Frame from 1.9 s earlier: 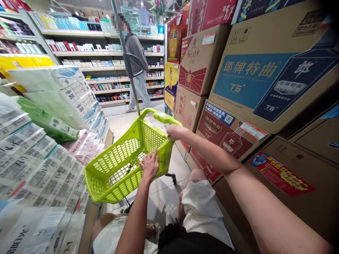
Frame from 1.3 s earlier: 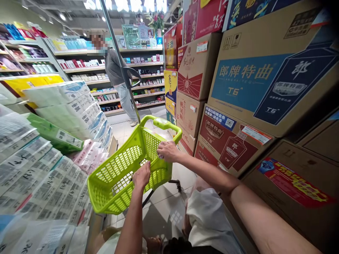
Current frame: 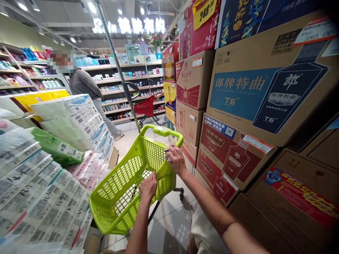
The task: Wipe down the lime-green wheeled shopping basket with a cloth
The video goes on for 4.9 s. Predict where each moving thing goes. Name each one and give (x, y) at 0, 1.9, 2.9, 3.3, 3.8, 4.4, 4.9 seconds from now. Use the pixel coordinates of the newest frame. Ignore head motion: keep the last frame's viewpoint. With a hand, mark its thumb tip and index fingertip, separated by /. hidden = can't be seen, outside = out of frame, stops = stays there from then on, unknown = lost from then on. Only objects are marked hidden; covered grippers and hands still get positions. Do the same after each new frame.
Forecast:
lime-green wheeled shopping basket: (136, 181) hidden (141, 172) (141, 172) (141, 171) (143, 173) (141, 178)
small pinkish-brown cloth: (169, 153) (171, 170) (175, 153) (176, 157) (165, 153) (159, 171) (154, 179)
right hand: (168, 160)/(163, 157) (170, 175)/(169, 165) (174, 158)/(174, 150) (175, 158)/(175, 151) (166, 160)/(161, 157) (161, 171)/(156, 169) (155, 186)/(150, 186)

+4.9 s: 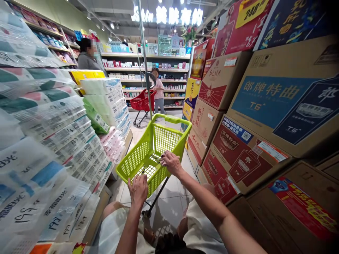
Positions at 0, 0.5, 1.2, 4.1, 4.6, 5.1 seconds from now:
lime-green wheeled shopping basket: (154, 155) (154, 156) (155, 160) (162, 149) stops
small pinkish-brown cloth: (164, 159) (153, 177) (145, 189) (179, 163) (182, 160) (190, 148)
left hand: (145, 177)/(147, 177) (143, 183)/(144, 178) (129, 194)/(128, 182) (153, 175)/(155, 172) (152, 172)/(154, 172) (156, 173)/(158, 172)
right hand: (163, 165)/(159, 164) (156, 177)/(152, 175) (151, 185)/(145, 183) (175, 163)/(176, 159) (178, 159)/(179, 156) (185, 147)/(186, 143)

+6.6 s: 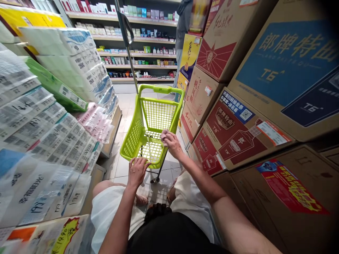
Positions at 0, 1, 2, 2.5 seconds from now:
lime-green wheeled shopping basket: (151, 128) (151, 130) (143, 125) (139, 128)
small pinkish-brown cloth: (165, 136) (170, 149) (169, 147) (168, 146)
left hand: (150, 162)/(150, 162) (147, 158)/(147, 162) (155, 150)/(156, 148) (158, 150)/(158, 149)
right hand: (167, 143)/(161, 140) (175, 152)/(168, 150) (174, 152)/(169, 145) (172, 152)/(167, 146)

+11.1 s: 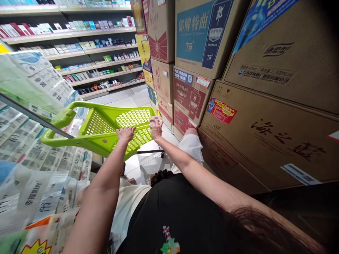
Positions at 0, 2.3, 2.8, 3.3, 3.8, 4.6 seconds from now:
lime-green wheeled shopping basket: (106, 130) (119, 129) (119, 130) (119, 131) (119, 129) (120, 128)
small pinkish-brown cloth: (154, 121) (154, 120) (155, 121) (157, 121) (144, 122) (121, 124)
left hand: (136, 127)/(133, 130) (133, 126)/(131, 130) (129, 126)/(127, 128) (126, 126)/(122, 132) (108, 126)/(98, 122) (93, 129)/(82, 123)

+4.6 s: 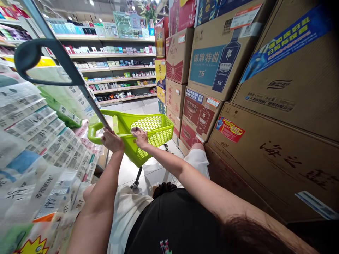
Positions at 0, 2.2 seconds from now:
small pinkish-brown cloth: (136, 131) (166, 130)
left hand: (113, 132)/(105, 126) (119, 134)/(119, 137)
right hand: (140, 138)/(136, 132) (164, 131)/(166, 127)

